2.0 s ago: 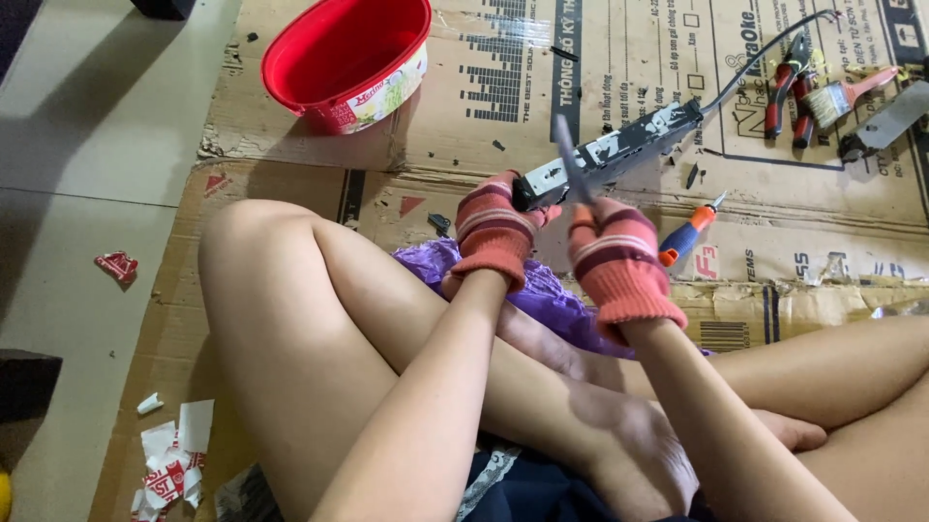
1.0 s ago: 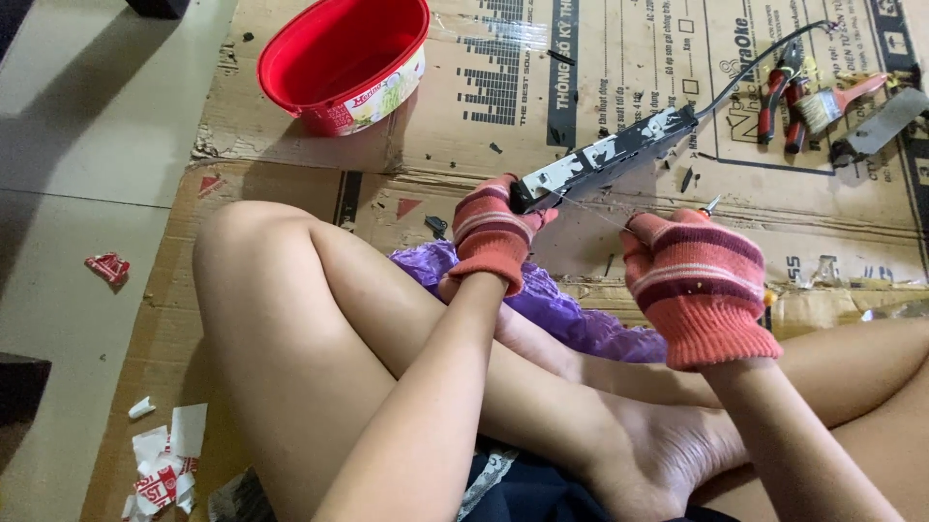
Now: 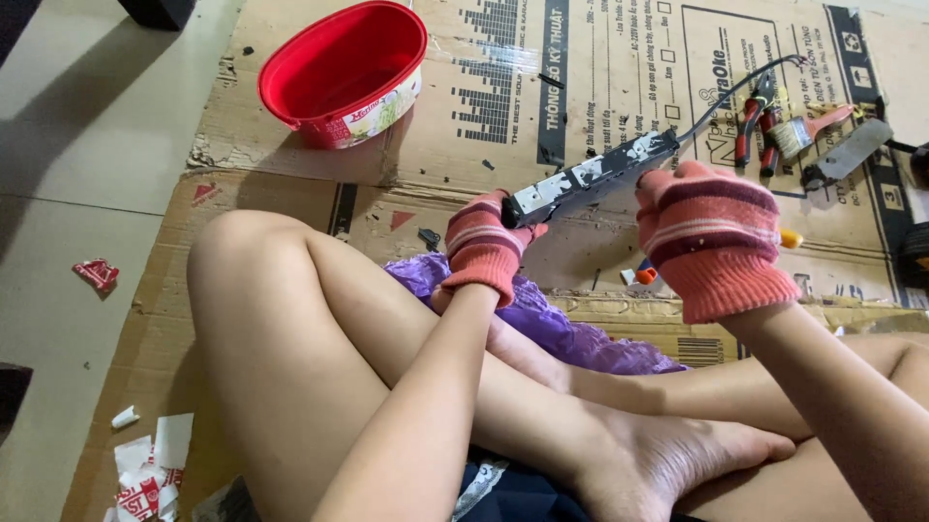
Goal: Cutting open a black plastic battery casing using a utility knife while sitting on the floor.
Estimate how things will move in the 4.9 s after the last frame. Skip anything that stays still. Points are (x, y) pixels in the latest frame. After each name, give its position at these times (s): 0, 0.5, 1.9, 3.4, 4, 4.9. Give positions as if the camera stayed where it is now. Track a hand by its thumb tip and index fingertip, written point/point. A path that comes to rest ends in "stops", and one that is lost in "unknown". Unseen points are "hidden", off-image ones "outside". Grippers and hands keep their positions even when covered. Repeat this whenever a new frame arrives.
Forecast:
knife with yellow handle: (633, 183) (634, 181) (541, 206) (536, 209) (531, 215) (557, 220)
left hand: (538, 232)/(518, 217) (537, 231)/(514, 223) (509, 194)/(513, 190) (517, 192)/(506, 195) (509, 194)/(509, 193) (530, 228)/(512, 181)
right hand: (647, 213)/(654, 203) (641, 211)/(628, 214) (542, 215)/(540, 241) (534, 219)/(538, 246) (537, 229)/(538, 254) (553, 239)/(556, 231)

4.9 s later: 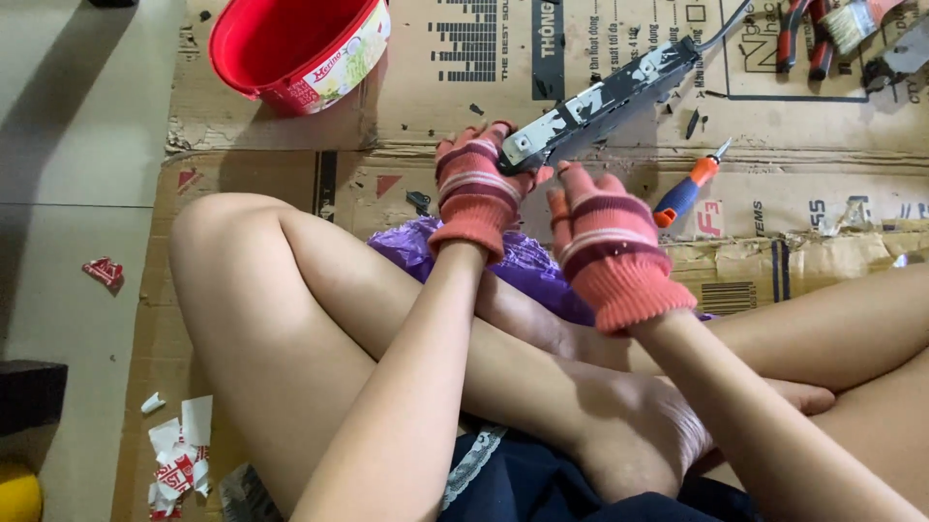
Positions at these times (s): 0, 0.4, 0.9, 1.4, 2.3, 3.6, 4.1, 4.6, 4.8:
knife with yellow handle: (557, 168) (551, 166) (559, 181) (562, 181) (544, 168) (541, 167) (550, 161) (640, 104) (633, 113)
right hand: (553, 190)/(559, 180) (559, 199)/(572, 165) (555, 198)/(587, 146) (556, 196)/(588, 148) (538, 179)/(574, 134) (549, 182)/(568, 122) (538, 171)/(572, 143) (633, 137)/(662, 84) (628, 125)/(653, 98)

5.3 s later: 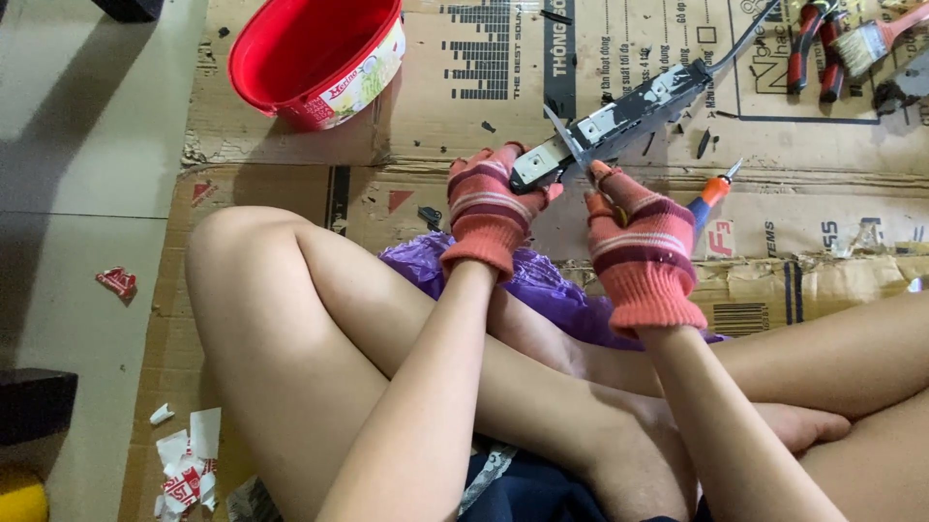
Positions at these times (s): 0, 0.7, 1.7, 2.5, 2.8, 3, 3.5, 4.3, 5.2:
black battery casing with cable: (613, 128) (611, 130) (613, 135) (615, 136) (610, 135) (610, 142) (618, 138) (602, 147) (604, 136)
knife with yellow handle: (585, 164) (582, 157) (562, 183) (598, 171) (593, 170) (642, 156) (605, 194) (668, 135) (646, 93)
left hand: (547, 192)/(532, 161) (543, 196)/(529, 161) (541, 197)/(525, 169) (549, 196)/(530, 167) (552, 197)/(527, 170) (554, 201)/(528, 177) (561, 201)/(533, 177) (548, 209)/(527, 186) (543, 202)/(523, 172)
right hand: (587, 198)/(592, 172) (595, 203)/(585, 180) (571, 209)/(567, 192) (606, 200)/(607, 185) (599, 193)/(605, 182) (652, 182)/(655, 166) (597, 211)/(613, 182) (692, 152)/(687, 130) (656, 110)/(655, 140)

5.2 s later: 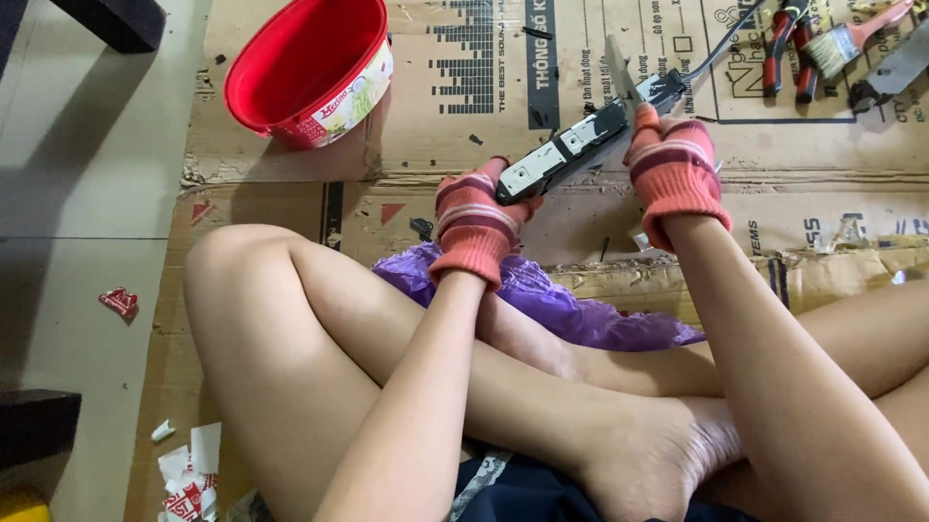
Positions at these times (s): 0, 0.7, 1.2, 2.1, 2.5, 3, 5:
knife with yellow handle: (631, 96) (626, 107) (623, 111) (611, 104) (613, 100) (612, 102) (606, 112)
right hand: (642, 112)/(642, 142) (629, 117)/(635, 150) (621, 122)/(631, 153) (610, 118)/(623, 143) (622, 111)/(607, 143) (628, 107)/(614, 156) (607, 123)/(610, 157)

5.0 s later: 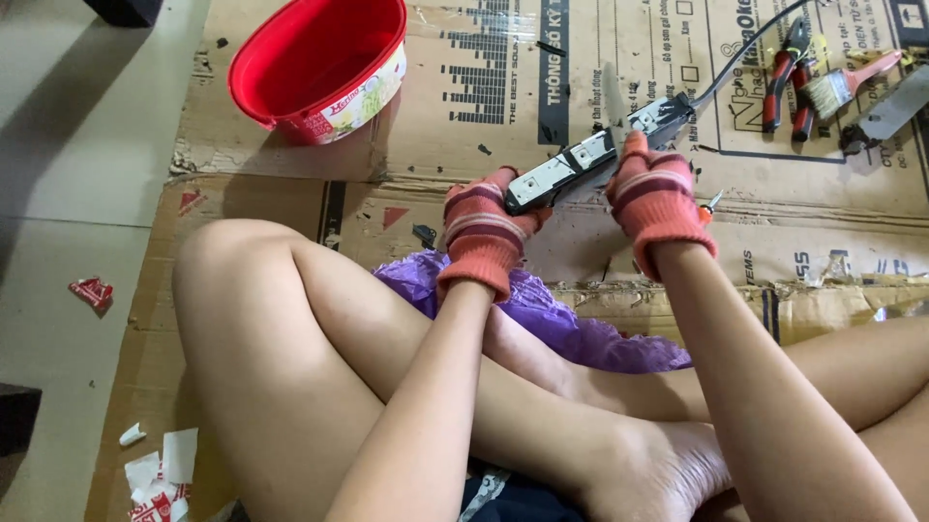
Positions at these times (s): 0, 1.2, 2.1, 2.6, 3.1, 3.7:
black battery casing with cable: (601, 154) (600, 159) (605, 160) (615, 148) (585, 155) (575, 125)
knife with yellow handle: (623, 130) (576, 161) (582, 166) (716, 196) (775, 219) (715, 233)
left hand: (552, 216)/(528, 190) (545, 219)/(525, 202) (549, 215)/(528, 197) (581, 151)/(505, 95) (664, 186)/(692, 143) (558, 142)/(515, 85)
right hand: (625, 141)/(622, 174) (605, 161)/(620, 207) (582, 189)/(600, 217) (721, 209)/(694, 238) (778, 231)/(741, 263) (716, 243)/(689, 268)

